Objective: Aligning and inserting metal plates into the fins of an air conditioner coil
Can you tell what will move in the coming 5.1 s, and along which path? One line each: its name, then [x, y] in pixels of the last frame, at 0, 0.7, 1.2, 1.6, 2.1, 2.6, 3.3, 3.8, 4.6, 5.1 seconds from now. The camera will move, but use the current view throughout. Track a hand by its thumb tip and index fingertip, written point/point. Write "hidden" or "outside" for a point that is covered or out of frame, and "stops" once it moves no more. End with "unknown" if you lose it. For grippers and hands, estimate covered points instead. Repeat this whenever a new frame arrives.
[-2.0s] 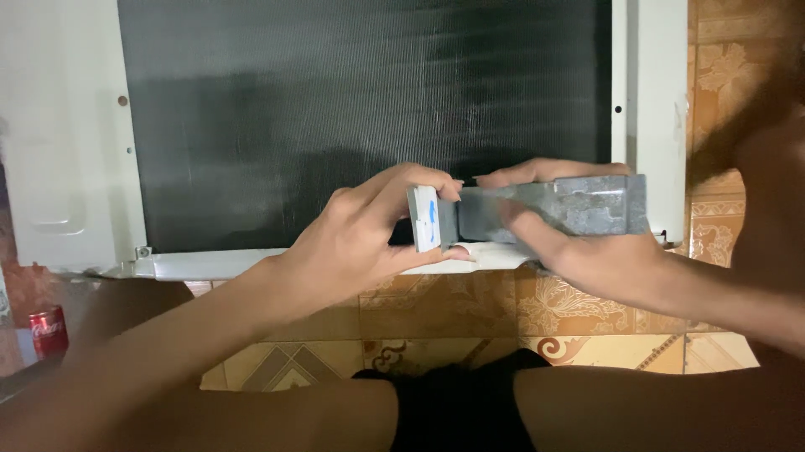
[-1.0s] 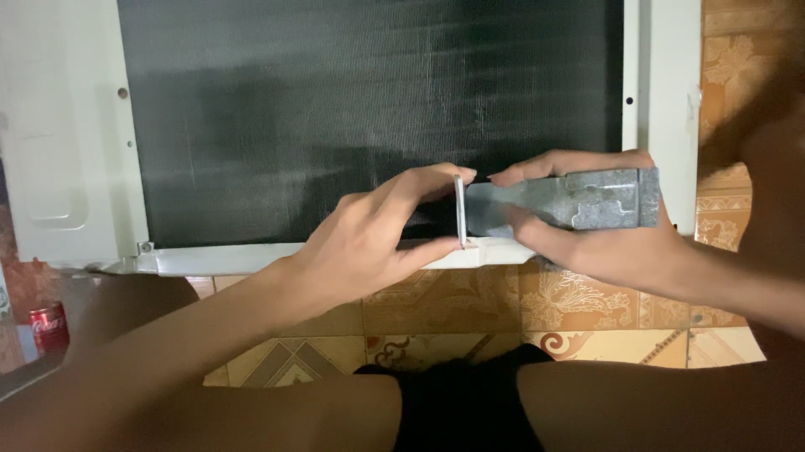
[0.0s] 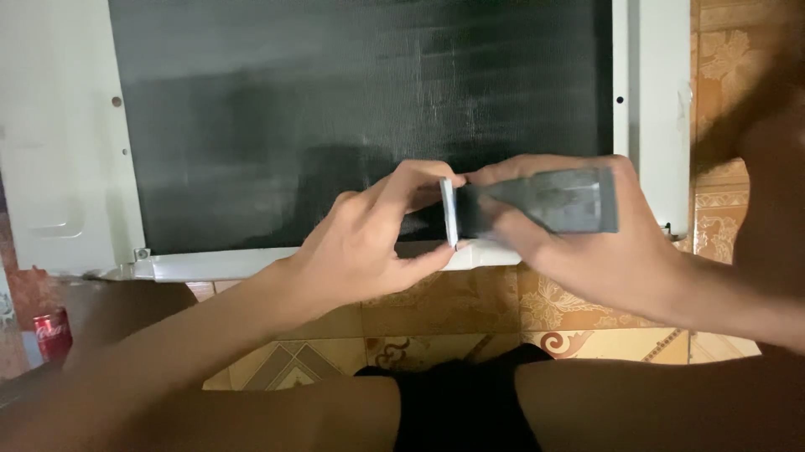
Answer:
metal plate with white and blue label: [450, 213] [427, 206] [445, 214] [447, 219] [418, 193] [362, 172] [402, 193] [409, 201] [422, 208] [433, 209]
plain gray galvanized metal plate: [541, 203] [535, 193] [548, 187] [581, 150] [595, 133] [586, 140] [560, 176] [552, 188] [543, 197] [541, 195]
left hand: [445, 245]/[442, 177] [436, 237]/[426, 175] [443, 235]/[431, 176] [443, 237]/[430, 183] [442, 240]/[418, 162] [406, 210]/[374, 144] [418, 248]/[401, 173] [424, 241]/[409, 174] [429, 238]/[423, 178] [433, 242]/[422, 176]
right hand: [503, 218]/[476, 195] [495, 206]/[473, 183] [505, 199]/[485, 178] [534, 154]/[515, 133] [546, 142]/[523, 112] [538, 147]/[520, 117] [522, 186]/[500, 159] [516, 192]/[495, 169] [504, 195]/[488, 176] [502, 196]/[483, 170]

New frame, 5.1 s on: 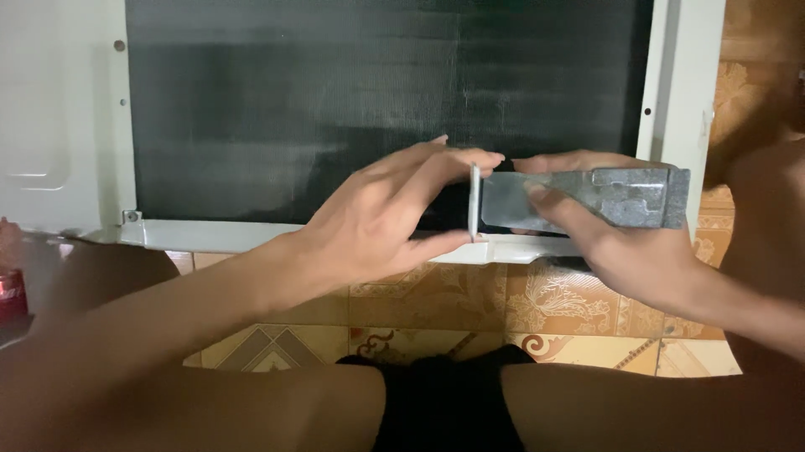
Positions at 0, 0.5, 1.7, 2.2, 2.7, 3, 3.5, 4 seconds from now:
metal plate with white and blue label: [475, 202] [490, 203] [505, 202] [489, 200] [482, 195] [461, 152] [361, 81] [353, 58]
plain gray galvanized metal plate: [585, 200] [592, 199] [585, 191] [610, 187] [584, 276] [563, 284] [545, 265] [509, 261]
left hand: [468, 237]/[471, 166] [475, 236]/[480, 163] [472, 235]/[485, 159] [469, 232]/[478, 164] [468, 231]/[469, 157] [471, 219]/[460, 126] [410, 149]/[329, 46] [405, 153]/[325, 40]
right hand: [543, 196]/[525, 168] [541, 195]/[526, 172] [543, 202]/[523, 177] [552, 187]/[537, 164] [538, 272]/[526, 245] [520, 309]/[510, 265] [522, 289]/[499, 246] [490, 285]/[464, 246]

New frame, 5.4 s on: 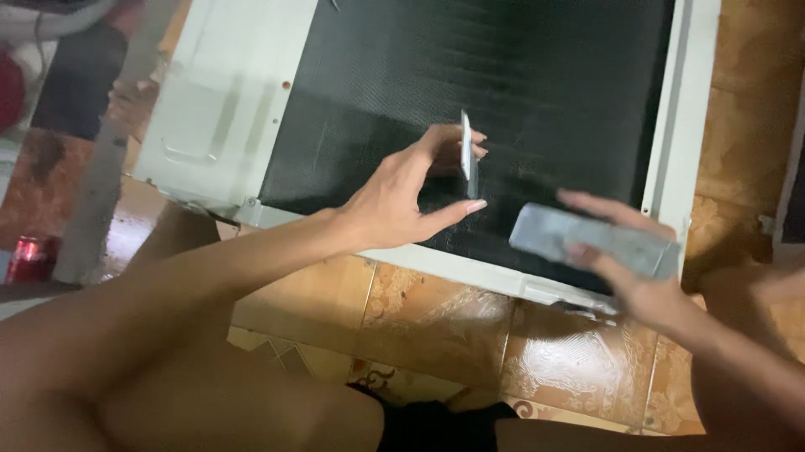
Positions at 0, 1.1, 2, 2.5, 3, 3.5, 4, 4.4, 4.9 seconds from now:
metal plate with white and blue label: [468, 156] [459, 226] [469, 212] [469, 212] [469, 213] [472, 213] [472, 214] [475, 219] [461, 163]
plain gray galvanized metal plate: [594, 244] [590, 218] [590, 223] [590, 223] [589, 225] [590, 224] [589, 223] [590, 223] [602, 219]
left hand: [473, 208]/[474, 139] [465, 221]/[492, 219] [461, 216]/[506, 192] [456, 212]/[506, 191] [452, 214]/[505, 191] [461, 211]/[506, 191] [460, 212]/[505, 195] [460, 212]/[507, 198] [454, 178]/[479, 158]
right hand: [573, 253]/[568, 200] [576, 221]/[560, 215] [571, 226]/[560, 219] [572, 228]/[562, 220] [570, 228]/[560, 221] [570, 228]/[562, 222] [570, 229]/[561, 219] [571, 226]/[560, 216] [584, 216]/[569, 197]

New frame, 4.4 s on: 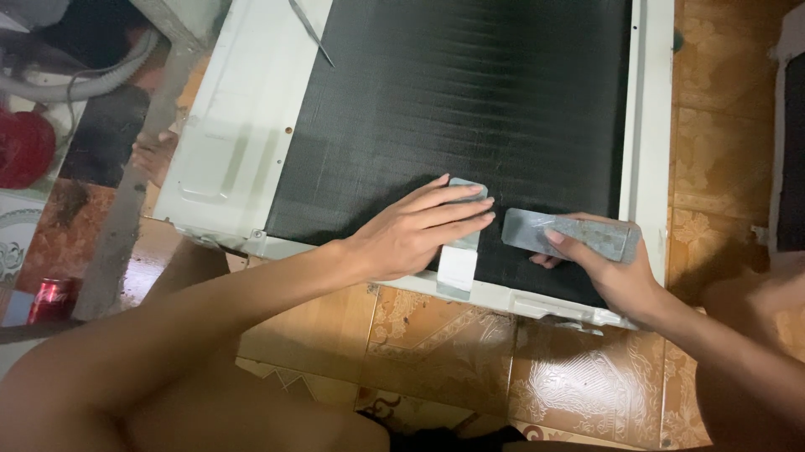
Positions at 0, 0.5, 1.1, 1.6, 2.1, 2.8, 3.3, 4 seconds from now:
metal plate with white and blue label: [462, 239] [444, 187] [426, 176] [424, 184] [438, 186] [448, 186] [439, 162] [487, 99]
plain gray galvanized metal plate: [571, 236] [580, 232] [573, 231] [579, 228] [580, 231] [586, 225] [589, 222] [624, 157]
left hand: [448, 233]/[489, 217] [438, 202]/[460, 182] [459, 194]/[452, 178] [458, 211]/[449, 180] [460, 207]/[456, 174] [470, 223]/[467, 167] [464, 205]/[454, 144] [525, 129]/[506, 93]
right hand: [553, 241]/[543, 231] [564, 229]/[549, 213] [529, 257]/[540, 207] [545, 238]/[545, 195] [550, 239]/[544, 203] [543, 247]/[555, 197] [547, 247]/[557, 192] [591, 164]/[601, 116]

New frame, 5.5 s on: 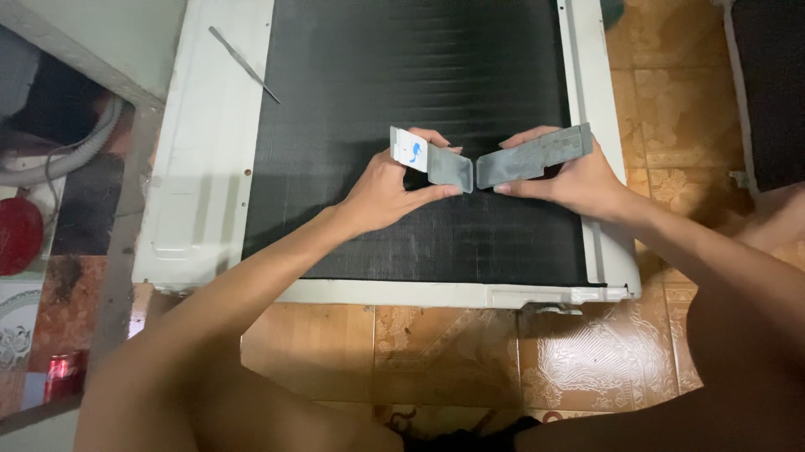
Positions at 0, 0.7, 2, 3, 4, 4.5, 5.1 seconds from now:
metal plate with white and blue label: [430, 159] [428, 155] [427, 146] stops
left hand: [456, 190]/[446, 145] [453, 185]/[439, 138] [450, 171]/[436, 132] stops

